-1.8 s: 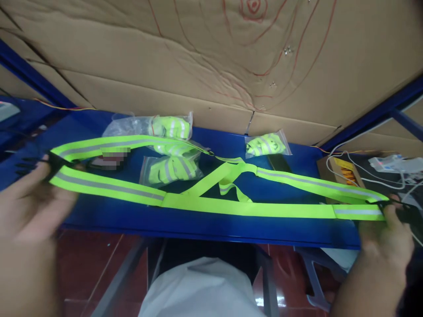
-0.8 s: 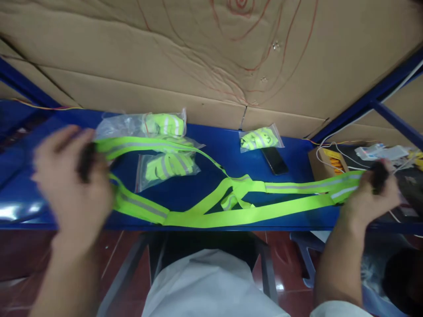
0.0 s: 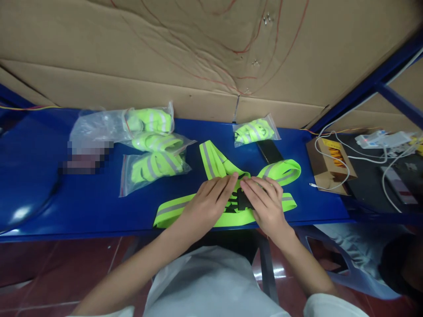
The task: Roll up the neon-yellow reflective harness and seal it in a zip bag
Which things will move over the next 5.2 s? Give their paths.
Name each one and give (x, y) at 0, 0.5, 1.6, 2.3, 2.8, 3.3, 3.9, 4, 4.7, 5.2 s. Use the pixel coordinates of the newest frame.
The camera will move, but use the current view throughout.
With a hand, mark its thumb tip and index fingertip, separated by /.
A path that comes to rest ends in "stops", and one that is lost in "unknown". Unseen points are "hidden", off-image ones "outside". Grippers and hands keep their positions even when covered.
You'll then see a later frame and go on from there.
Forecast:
neon-yellow reflective harness: (231, 189) (228, 189) (221, 205) (208, 181) (211, 183) (212, 180) (207, 144) (209, 129) (208, 138) (214, 128)
left hand: (221, 197)/(238, 175) (227, 212)/(231, 172) (222, 194)/(226, 190) (196, 160)/(211, 156) (210, 162)/(209, 173) (219, 168)/(221, 156) (225, 155)/(229, 143) (232, 149)/(236, 139) (224, 141)/(222, 145) (226, 153)/(232, 150)
right hand: (254, 196)/(238, 183) (243, 197)/(227, 186) (245, 187)/(233, 174) (217, 174)/(206, 157) (222, 162)/(228, 171) (218, 161)/(207, 162) (216, 116)/(213, 112) (222, 75)/(223, 88) (227, 99)/(218, 106) (217, 106)/(234, 116)

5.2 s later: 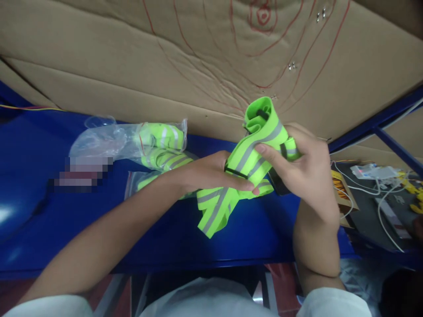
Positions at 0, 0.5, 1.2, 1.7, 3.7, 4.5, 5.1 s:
neon-yellow reflective harness: (246, 163) (237, 173) (246, 170) (238, 173) (239, 170) (263, 152) (285, 139)
left hand: (258, 192)/(259, 185) (251, 180)/(251, 185) (253, 193)/(257, 189) (252, 189)/(263, 184) (255, 188)/(254, 179) (243, 167)/(247, 139) (235, 162)/(234, 153)
right hand: (256, 147)/(266, 153) (250, 139)/(244, 148) (257, 143)/(250, 144) (255, 136)/(248, 132) (246, 148)/(248, 133) (287, 127)/(285, 120) (315, 114)/(316, 109)

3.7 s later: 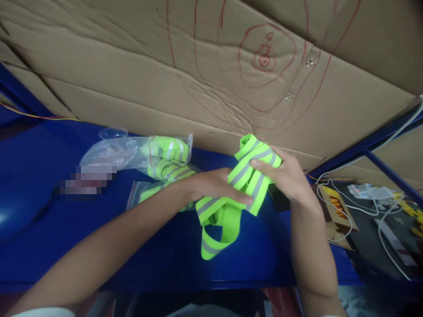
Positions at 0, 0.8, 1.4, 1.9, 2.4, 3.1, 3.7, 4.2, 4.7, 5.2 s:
neon-yellow reflective harness: (241, 185) (263, 169) (282, 158) (293, 157) (286, 156) (267, 172) (271, 156) (267, 161) (263, 157) (265, 153)
left hand: (256, 203)/(255, 194) (245, 183)/(248, 156) (238, 178)/(236, 169) (241, 177)/(246, 163) (229, 152)/(221, 150) (259, 175)/(243, 130) (257, 187)/(265, 163) (265, 205)/(259, 190) (250, 183)/(246, 186) (249, 174)/(241, 182)
right hand: (248, 165)/(250, 152) (284, 148)/(282, 142) (308, 139)/(309, 134) (324, 135)/(318, 133) (321, 137)/(319, 132) (265, 169)/(276, 137) (271, 150)/(284, 129) (265, 148)/(279, 129) (263, 150)/(275, 131) (270, 146)/(284, 127)

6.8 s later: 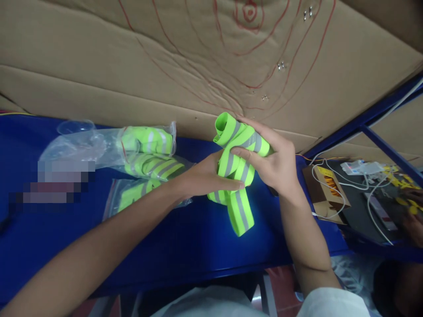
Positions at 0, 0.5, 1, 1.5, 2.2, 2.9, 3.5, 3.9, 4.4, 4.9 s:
neon-yellow reflective harness: (238, 163) (237, 173) (230, 169) (232, 163) (236, 157) (249, 154) (239, 160) (229, 172) (234, 190) (245, 187)
left hand: (248, 185)/(247, 170) (247, 198)/(246, 185) (240, 182)/(241, 175) (244, 172)/(242, 158) (257, 192)/(256, 165) (246, 175)/(241, 162) (239, 172)/(236, 149) (242, 168)/(229, 163) (242, 185)/(231, 181) (187, 190)/(190, 149)
right hand: (233, 150)/(234, 119) (236, 142)/(232, 137) (220, 177)/(216, 136) (222, 155)/(222, 130) (227, 137)/(240, 113) (252, 131)/(242, 134) (264, 123)/(238, 123) (226, 179)/(232, 148) (237, 192)/(239, 169) (249, 189)/(253, 171)

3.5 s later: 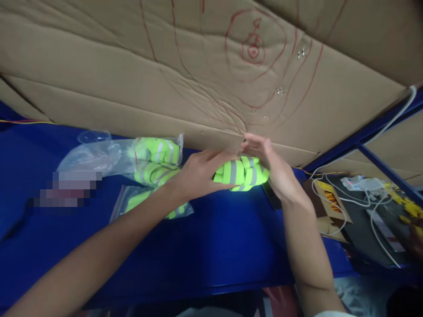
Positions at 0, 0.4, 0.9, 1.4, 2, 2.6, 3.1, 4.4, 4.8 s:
neon-yellow reflective harness: (242, 173) (232, 183) (236, 201) (246, 198) (252, 199) (251, 203) (255, 201) (253, 200) (231, 205)
clear zip bag: (93, 158) (93, 158) (93, 158) (93, 158) (185, 191) (193, 204) (202, 203) (211, 202) (215, 204)
left hand: (242, 184)/(239, 163) (244, 180)/(232, 174) (243, 196)/(233, 192) (193, 199)/(198, 161) (216, 206)/(228, 168) (231, 231)/(253, 187) (241, 229)/(256, 189) (244, 214)/(261, 184) (247, 212)/(273, 198)
right hand: (265, 142)/(242, 139) (229, 190)/(235, 161) (238, 203)/(241, 181) (250, 200)/(255, 184) (258, 200)/(259, 183) (254, 201)/(252, 186) (260, 198)/(259, 181) (253, 207)/(255, 188) (247, 211)/(247, 211)

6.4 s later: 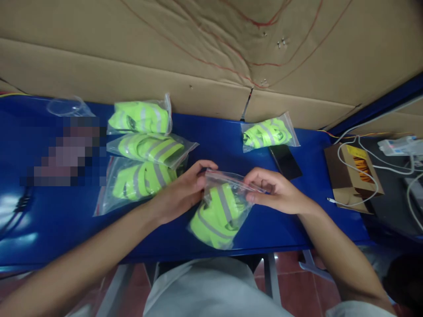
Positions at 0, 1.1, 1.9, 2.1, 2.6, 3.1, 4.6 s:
neon-yellow reflective harness: (219, 215) (216, 223) (218, 224) (219, 223) (220, 223) (220, 225) (223, 234)
clear zip bag: (221, 210) (216, 220) (219, 220) (219, 220) (221, 220) (220, 222) (223, 231)
left hand: (212, 180)/(217, 171) (218, 182)/(221, 189) (218, 186)/(224, 189) (218, 185)/(223, 188) (218, 184)/(223, 186) (219, 186)/(224, 188) (223, 194)/(226, 199)
right hand: (245, 199)/(244, 192) (244, 188)/(247, 190) (241, 188)/(237, 185) (240, 188)/(241, 189) (239, 186)/(240, 186) (235, 189)/(235, 189) (232, 198)/(232, 200)

